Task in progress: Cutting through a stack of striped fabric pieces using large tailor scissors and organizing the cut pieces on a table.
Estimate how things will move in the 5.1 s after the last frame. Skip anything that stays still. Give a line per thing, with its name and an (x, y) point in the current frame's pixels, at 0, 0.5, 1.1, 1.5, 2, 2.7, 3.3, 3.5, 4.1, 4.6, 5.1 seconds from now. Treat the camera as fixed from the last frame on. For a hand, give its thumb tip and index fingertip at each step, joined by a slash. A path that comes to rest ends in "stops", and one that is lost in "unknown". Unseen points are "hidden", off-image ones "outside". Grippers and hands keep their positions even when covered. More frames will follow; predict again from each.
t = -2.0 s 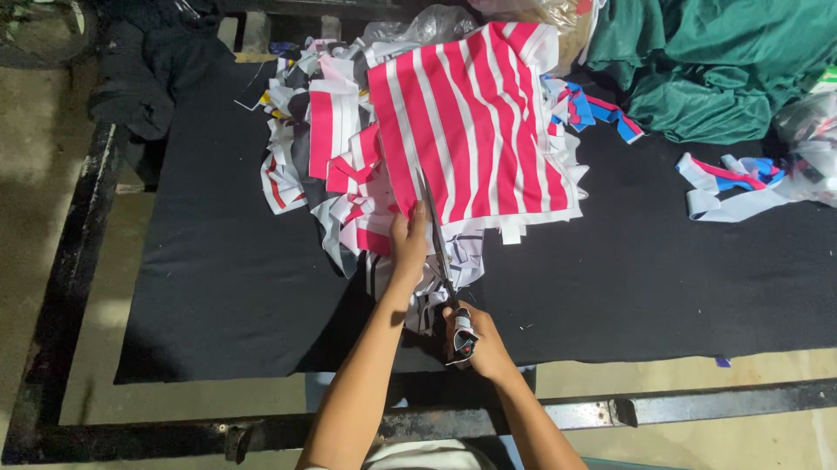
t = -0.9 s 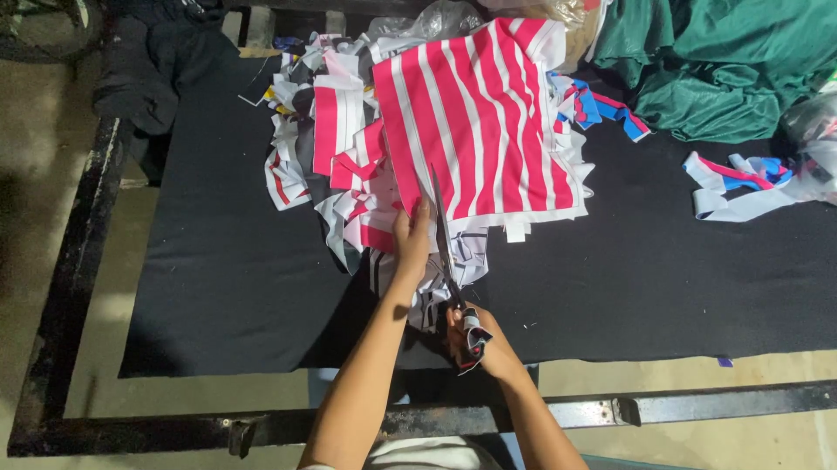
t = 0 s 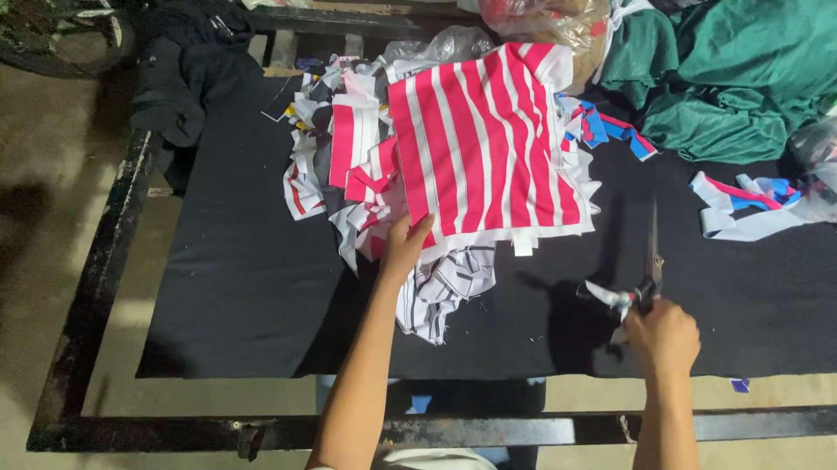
pink and white striped fabric piece: (485, 146) (483, 148) (485, 150) (494, 195) (542, 87) (483, 142) (483, 155) (483, 154) (480, 154) (476, 154) (486, 178)
left hand: (431, 217)/(433, 218) (451, 231)/(439, 227) (447, 224)/(437, 220) (451, 312)/(437, 303) (459, 60)/(434, 15) (467, 225)/(451, 229) (442, 225)/(423, 220) (444, 225)/(434, 225) (424, 214)/(422, 213) (447, 221)/(436, 219) (433, 219)/(430, 223)
right hand: (630, 305)/(648, 322) (624, 302)/(647, 317) (557, 238)/(559, 235) (584, 299)/(576, 293) (688, 57)/(681, 63) (603, 210)/(599, 203) (528, 235)/(535, 223) (533, 237)/(538, 231) (558, 239)/(558, 238) (544, 244)/(535, 232) (493, 283)/(498, 272)

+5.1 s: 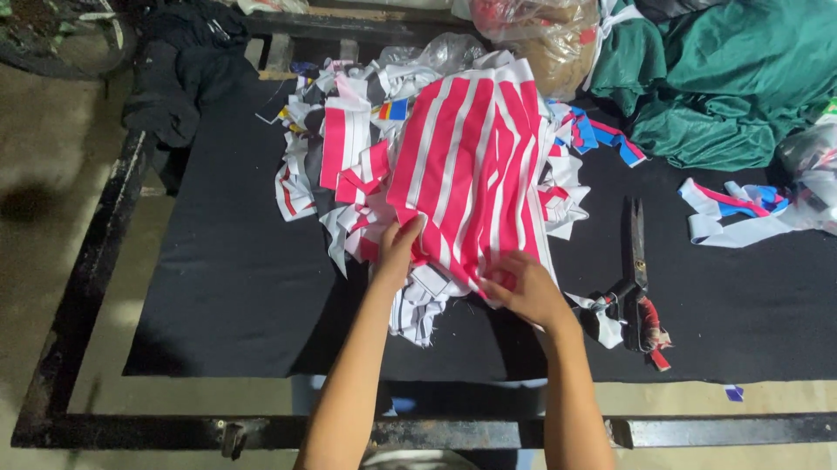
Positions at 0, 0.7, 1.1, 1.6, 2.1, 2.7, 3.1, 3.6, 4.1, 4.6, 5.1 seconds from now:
large tailor scissors: (640, 278) (640, 278) (640, 278) (640, 278) (640, 278) (639, 269) (633, 278) (625, 275) (609, 282) (579, 276) (563, 270)
pink and white striped fabric piece: (473, 179) (483, 226) (543, 56) (473, 170) (472, 158) (480, 160) (473, 160) stops
left hand: (421, 219)/(418, 223) (444, 266)/(436, 255) outside (429, 216)/(418, 215) (433, 219)/(431, 221) (447, 234)/(433, 230) (433, 226)/(423, 219) (435, 231)/(424, 206) (432, 246)/(422, 207) (434, 241)/(422, 211) (432, 234)/(420, 208)
right hand: (478, 283)/(485, 272) (527, 282)/(517, 282) (710, 52)/(709, 24) (546, 228)/(569, 206) (572, 218)/(571, 216) (603, 271)/(630, 266) (598, 291)/(621, 297) (591, 305)/(614, 301) (575, 300)/(596, 311) (590, 278)/(564, 272) (538, 280)/(526, 270)

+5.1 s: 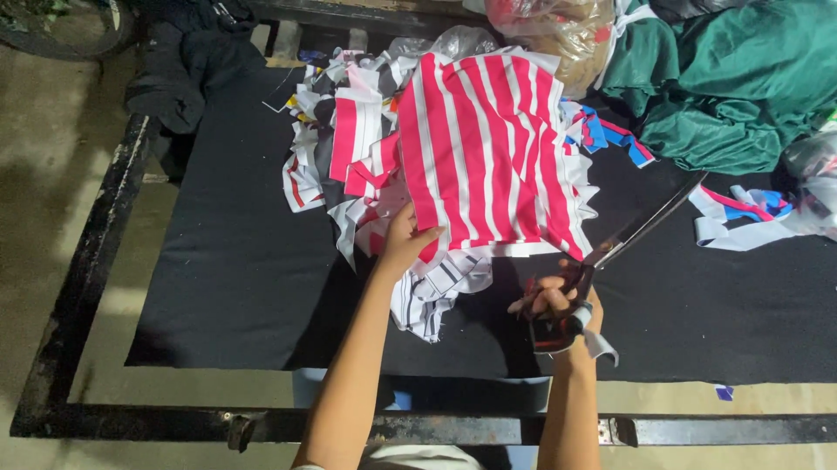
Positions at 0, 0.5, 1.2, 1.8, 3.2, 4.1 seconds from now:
large tailor scissors: (588, 268) (511, 309) (484, 335) (478, 339) (471, 330) (473, 338)
left hand: (445, 228)/(433, 201) (446, 217)/(438, 198) (445, 219)/(437, 199) (446, 219)/(438, 199) (443, 214)/(435, 200) (431, 210)/(418, 190)
right hand: (555, 276)/(542, 266) (522, 385)/(481, 346) (496, 400)/(465, 373) (490, 404)/(461, 363) (465, 384)/(450, 353) (478, 388)/(452, 358)

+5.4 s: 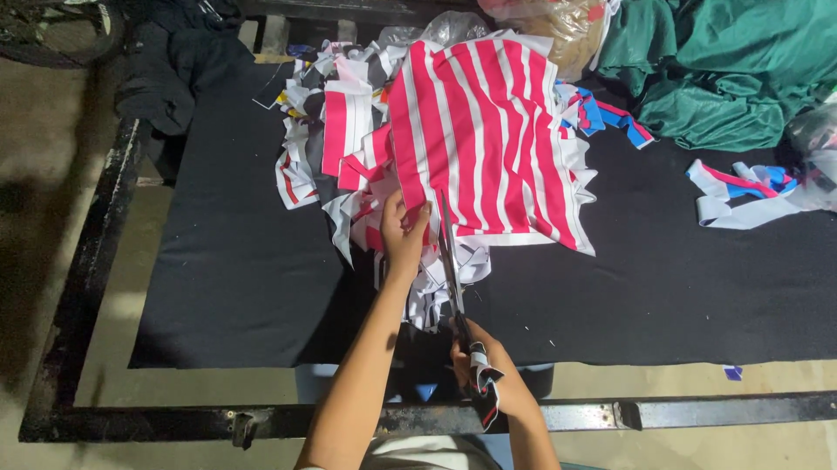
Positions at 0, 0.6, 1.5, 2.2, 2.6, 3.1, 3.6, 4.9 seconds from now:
large tailor scissors: (458, 309) (454, 301) (458, 298) (456, 296) (455, 298) (456, 299) (457, 299) (455, 288)
left hand: (428, 205)/(411, 189) (429, 207)/(424, 205) (426, 205)/(423, 202) (428, 207)/(423, 201) (425, 207)/(422, 202) (425, 207)/(421, 203) (425, 208)/(421, 206) (433, 210)/(429, 214)
right hand: (448, 348)/(454, 356) (439, 351)/(439, 326) (451, 331)/(446, 325) (452, 328)/(445, 314) (450, 330)/(443, 316) (450, 329)/(445, 321) (449, 330)/(446, 321) (442, 320)/(442, 314)

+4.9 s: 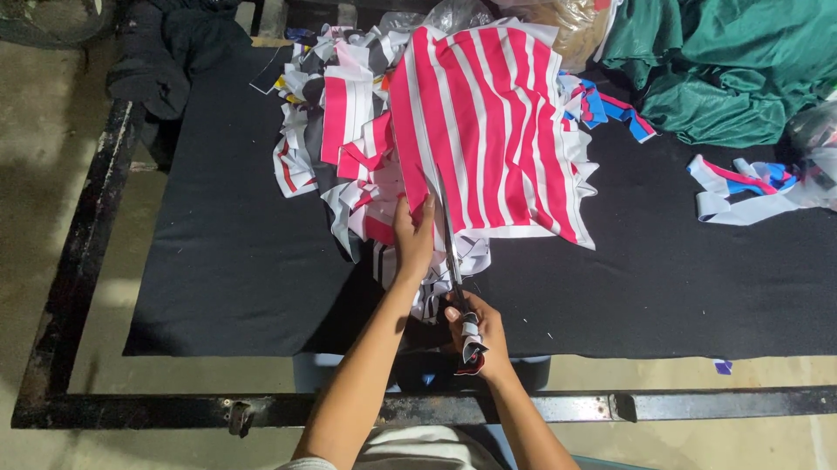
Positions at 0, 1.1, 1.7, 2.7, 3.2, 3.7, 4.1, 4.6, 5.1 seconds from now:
large tailor scissors: (455, 279) (455, 280) (454, 280) (456, 283) (597, 322) (647, 260) (653, 253) stops
pink and white striped fabric piece: (483, 132) (483, 132) (482, 132) (483, 132) (485, 131) (482, 132) (484, 128) (480, 129) (480, 188)
left hand: (434, 199)/(430, 203) (431, 201)/(429, 202) (431, 203)/(428, 202) (428, 202)/(424, 197) (411, 193)/(397, 193) (409, 192)/(403, 189) (436, 204)/(391, 155) (435, 206)/(434, 196) (421, 228)/(423, 238)
right hand: (442, 310)/(441, 304) (439, 310)/(440, 308) (440, 310)/(442, 309) (444, 317)/(441, 310) (584, 356)/(594, 329) (626, 290)/(649, 293) (547, 250)/(558, 237) (550, 239)/(551, 232) (580, 263)/(578, 282)

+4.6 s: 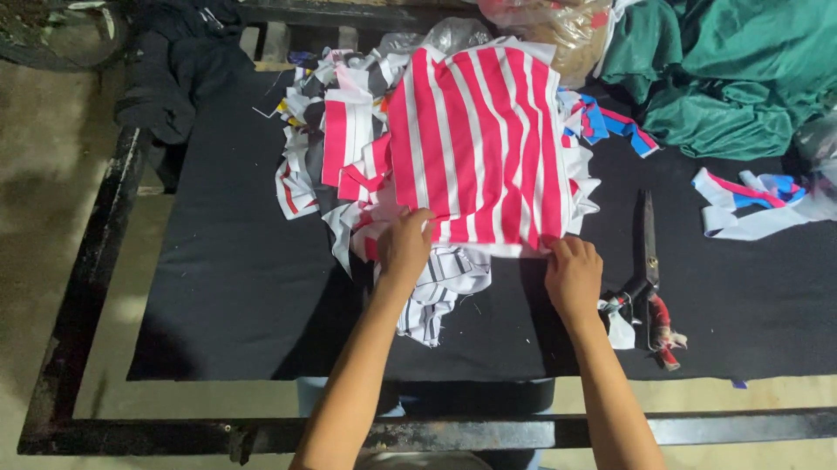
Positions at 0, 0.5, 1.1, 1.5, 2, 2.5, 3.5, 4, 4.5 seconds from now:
pink and white striped fabric piece: (477, 150) (476, 212) (546, 28) (463, 162) (462, 161) (472, 189) (482, 199) (484, 235) (483, 244)
left hand: (434, 227)/(433, 218) (418, 254)/(420, 263) (431, 43)/(435, 37) (445, 227)/(443, 223) (414, 229)/(389, 205) (415, 220)/(412, 213) (427, 224)/(416, 192) (421, 223)/(417, 211) (416, 228)/(421, 220)
right hand: (551, 259)/(552, 251) (580, 287)/(578, 305) (714, 30)/(711, 54) (596, 226)/(593, 209) (545, 240)/(544, 215) (545, 254)/(563, 278) (534, 244)/(557, 228) (540, 245)/(545, 256) (545, 250)/(550, 241)

